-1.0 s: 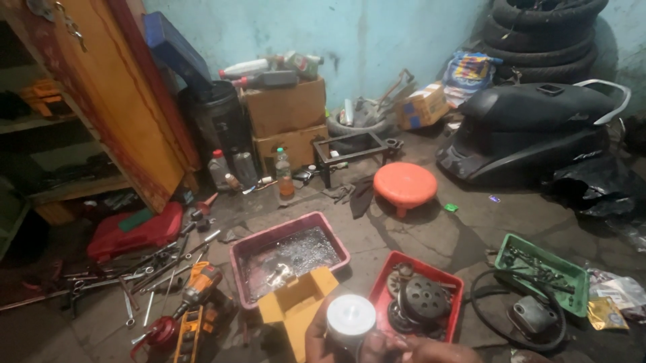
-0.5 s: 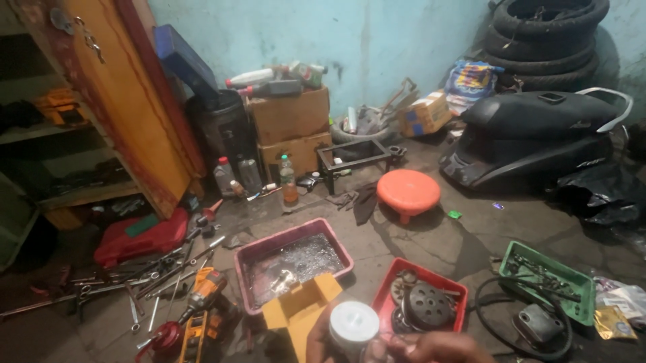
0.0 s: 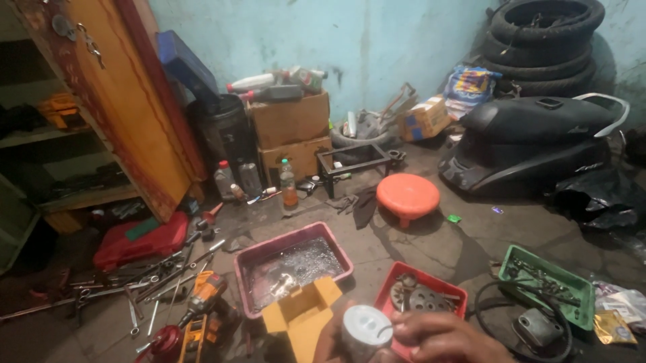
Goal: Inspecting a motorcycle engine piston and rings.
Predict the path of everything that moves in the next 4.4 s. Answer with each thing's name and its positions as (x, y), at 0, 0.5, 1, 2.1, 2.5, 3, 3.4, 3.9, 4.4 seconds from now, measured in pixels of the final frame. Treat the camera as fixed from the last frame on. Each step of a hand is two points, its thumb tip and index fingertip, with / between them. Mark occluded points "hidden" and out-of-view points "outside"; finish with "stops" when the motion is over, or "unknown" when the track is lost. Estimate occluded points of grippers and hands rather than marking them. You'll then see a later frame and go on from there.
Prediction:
silver engine piston: hidden (382, 339) (376, 346) (364, 345) (365, 342) (370, 344) (369, 345) (363, 343) (356, 341)
thin dark piston ring: (392, 335) (392, 333) (380, 342) (370, 340) (371, 337) (377, 340) (377, 343) (371, 342) (357, 335)
right hand: outside/(416, 351) (422, 350)/(403, 326) (406, 357)/(379, 333) (398, 361)/(394, 345) outside/(394, 348) outside/(408, 352) outside/(407, 355) outside/(398, 350) (389, 361)/(402, 338)

